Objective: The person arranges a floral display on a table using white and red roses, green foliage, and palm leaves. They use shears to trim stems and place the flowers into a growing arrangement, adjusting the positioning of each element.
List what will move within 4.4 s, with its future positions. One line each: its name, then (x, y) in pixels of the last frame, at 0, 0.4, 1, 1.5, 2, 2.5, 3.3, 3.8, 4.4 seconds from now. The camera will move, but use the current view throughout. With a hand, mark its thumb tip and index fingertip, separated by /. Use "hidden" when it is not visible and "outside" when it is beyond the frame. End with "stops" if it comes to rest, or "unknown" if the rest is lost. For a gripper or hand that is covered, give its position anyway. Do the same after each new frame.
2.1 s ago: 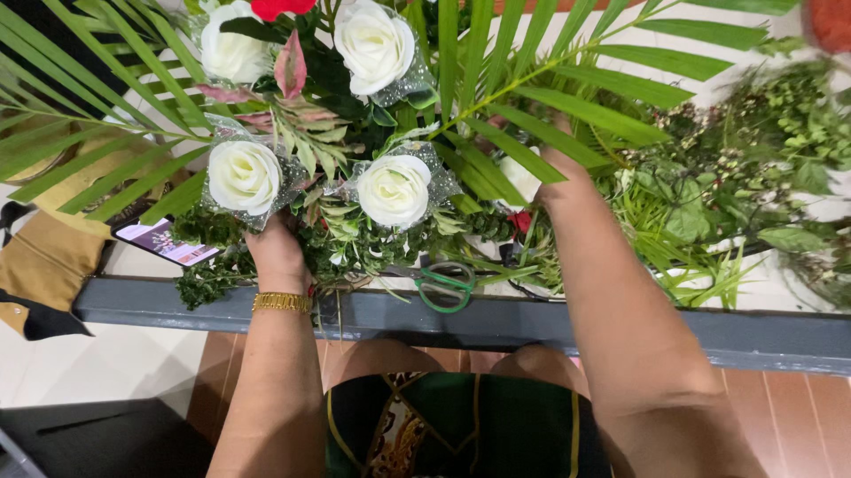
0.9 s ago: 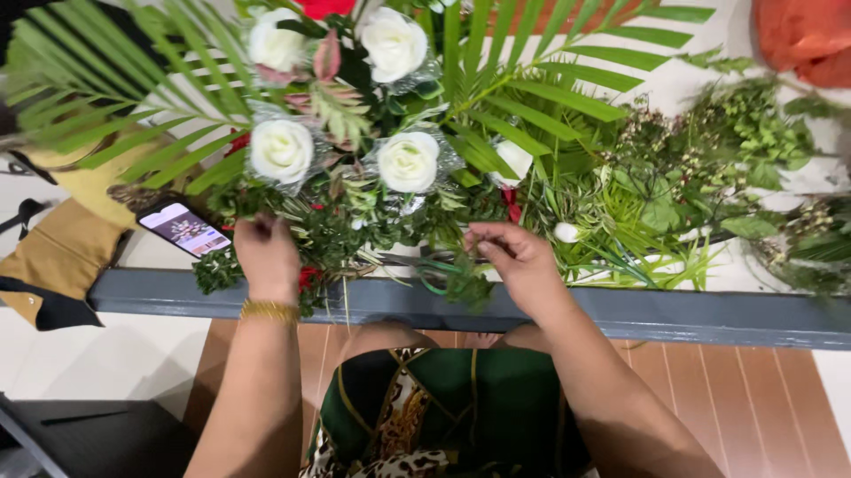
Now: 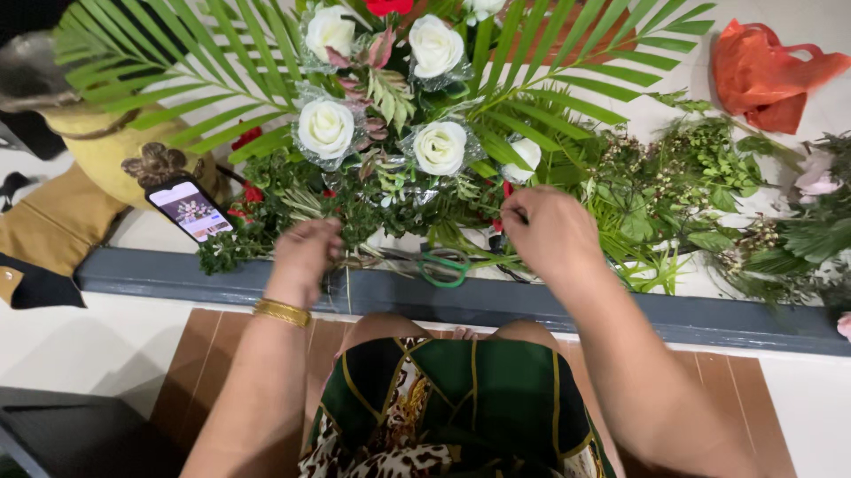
small-leaved green sprig: (481, 212) (467, 199) (528, 237) (453, 212) (457, 207) (553, 235) (480, 210) (543, 240) (479, 209)
left hand: (338, 226)/(339, 226) (308, 175)/(307, 171) (314, 175)/(317, 164) (295, 199)/(299, 193) (307, 206)/(306, 199) (309, 215)/(309, 204) (312, 216)/(313, 202) stops
right hand: (510, 218)/(510, 212) (491, 191)/(494, 188) (540, 241)/(533, 226) (471, 207)/(476, 205) (480, 207)/(484, 208) (546, 227)/(521, 214) (480, 207)/(482, 192) (516, 214)/(525, 196) (475, 197)/(479, 176)

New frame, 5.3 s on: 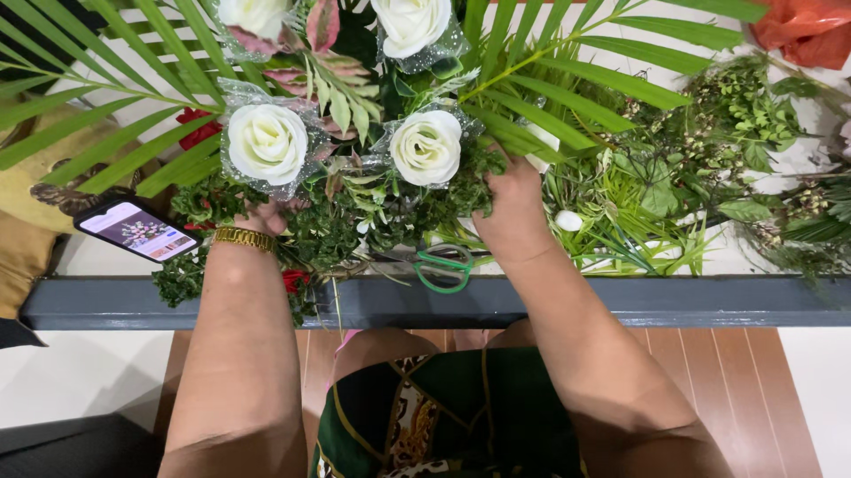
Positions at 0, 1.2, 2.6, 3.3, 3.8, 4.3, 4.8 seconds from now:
small-leaved green sprig: (465, 190) (483, 226) (470, 206) (455, 210) (455, 210) (455, 210) hidden
left hand: (286, 211)/(286, 196) (271, 213)/(270, 200) (258, 187)/(262, 168) (257, 194)/(258, 184) (322, 268)/(320, 257) (317, 284)/(318, 279) (250, 270)/(248, 262)
right hand: (480, 200)/(479, 175) (471, 202)/(491, 194) (468, 191)/(467, 182) (510, 241)/(511, 213) (476, 267)/(473, 259) (458, 276)/(454, 262) (446, 286)/(440, 261)

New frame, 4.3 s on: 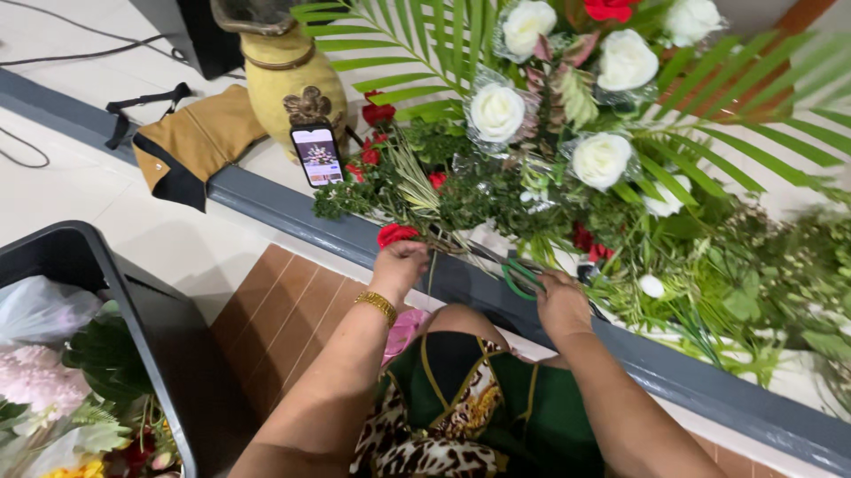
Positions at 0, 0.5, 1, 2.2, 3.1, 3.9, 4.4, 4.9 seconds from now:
green-handled scissors: (512, 270) (508, 274) (451, 278) (412, 255) (491, 271) stops
small-leaved green sprig: (340, 200) (339, 208) (339, 206) (337, 209) (347, 186) (342, 202) (326, 218) (422, 204)
left hand: (423, 252)/(424, 249) (370, 224)/(370, 217) (371, 211)/(372, 213) (371, 215)/(364, 220) (365, 211)/(362, 206) (347, 222)/(357, 224) (344, 243)/(337, 235) (423, 204)/(418, 190)
right hand: (540, 291)/(540, 279) (527, 295)/(527, 274) (454, 296)/(451, 304) (403, 261)/(418, 277) (492, 288)/(512, 268) (400, 263)/(400, 229) (408, 272)/(400, 235) (525, 277)/(515, 268)

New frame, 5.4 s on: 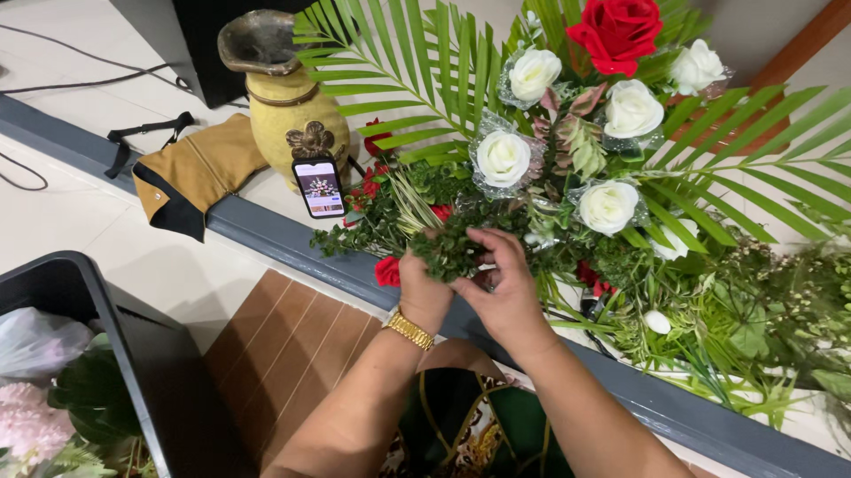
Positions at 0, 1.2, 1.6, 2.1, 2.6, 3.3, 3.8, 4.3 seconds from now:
small-leaved green sprig: (447, 250) (470, 243) (468, 243) (469, 240) (476, 241) (476, 231) stops
left hand: (457, 260)/(453, 241) (474, 203)/(466, 155) (472, 213)/(480, 172) (478, 219)/(487, 173) (473, 215)/(478, 161) (415, 236)/(413, 213) (480, 303)/(480, 293) (376, 267)/(383, 266)
right hand: (454, 284)/(473, 229) (511, 257)/(488, 228) (507, 251)/(489, 229) (510, 251)/(490, 219) (516, 246)/(498, 208) (503, 309)/(501, 276) (548, 321)/(545, 307) (530, 321)/(527, 311)

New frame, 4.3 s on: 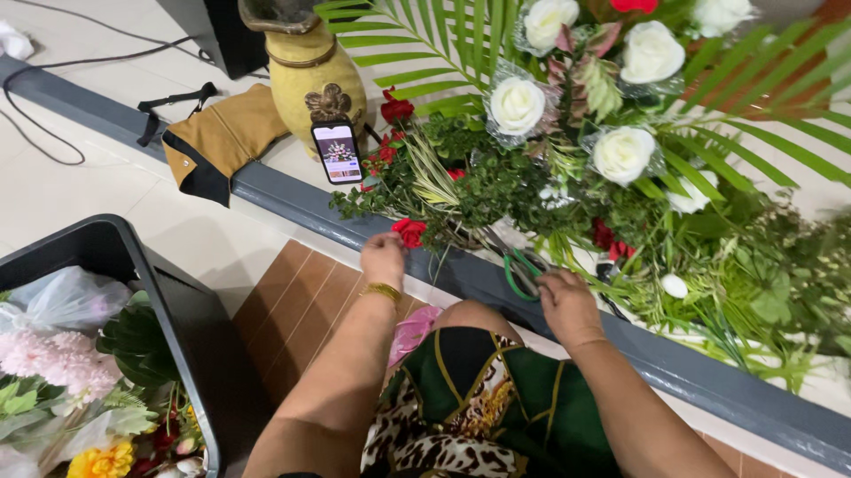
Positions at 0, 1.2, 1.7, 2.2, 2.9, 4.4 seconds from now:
green-handled scissors: (513, 266) (456, 277) (442, 259) (518, 279) hidden (544, 284)
small-leaved green sprig: (356, 203) (363, 202) (362, 205) (379, 217) (568, 277) (568, 223)
left hand: (393, 237)/(400, 236) (394, 215)/(390, 215) (394, 218)/(390, 219) (398, 224)/(396, 215) (524, 293)/(535, 295) (464, 132)/(471, 126)
right hand: (541, 288)/(539, 278) (451, 273)/(457, 299) (430, 256)/(439, 272) (528, 294)/(527, 274) (556, 306)/(547, 277) (571, 227)/(581, 206)

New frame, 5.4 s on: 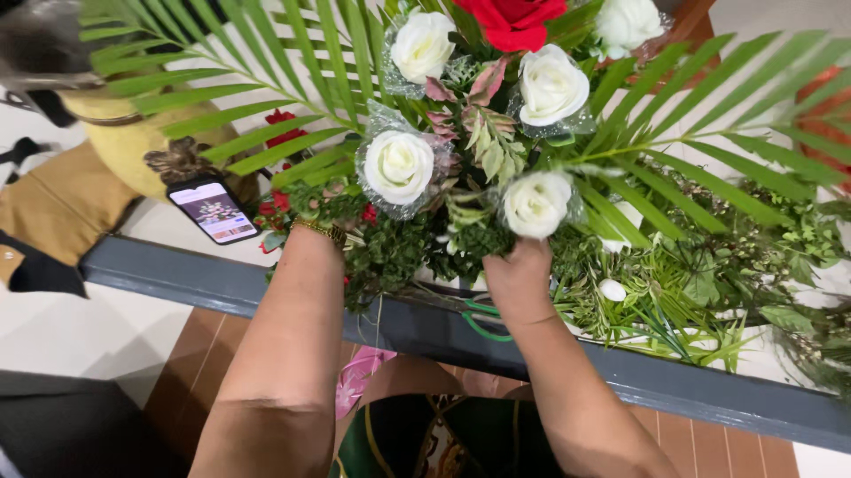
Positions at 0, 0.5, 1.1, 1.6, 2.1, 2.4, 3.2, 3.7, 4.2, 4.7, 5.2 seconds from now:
green-handled scissors: (479, 315) (479, 315) (479, 315) (479, 315) (479, 315) (479, 315) (479, 315) (479, 315) (483, 316) (493, 345) (384, 349)
small-leaved green sprig: (479, 247) (485, 267) hidden hidden hidden hidden hidden hidden hidden hidden hidden
left hand: (354, 152)/(366, 145) (328, 252)/(331, 241) (429, 247)/(446, 235) (444, 224)/(465, 206) (489, 366)/(484, 344) (501, 378)/(499, 356) (466, 324)/(461, 311) (312, 293)/(315, 292) (307, 245)/(302, 243) (310, 254)/(302, 251) (290, 255)/(291, 255)
right hand: (496, 245)/(504, 212) (515, 330)/(511, 300) (520, 288)/(525, 273) (506, 265)/(512, 231) (559, 294)/(568, 278) (572, 300)/(576, 286) (541, 329)/(539, 316) (533, 337)/(526, 324) (506, 326)/(501, 305) (514, 356)/(503, 322) (390, 368)/(389, 368)

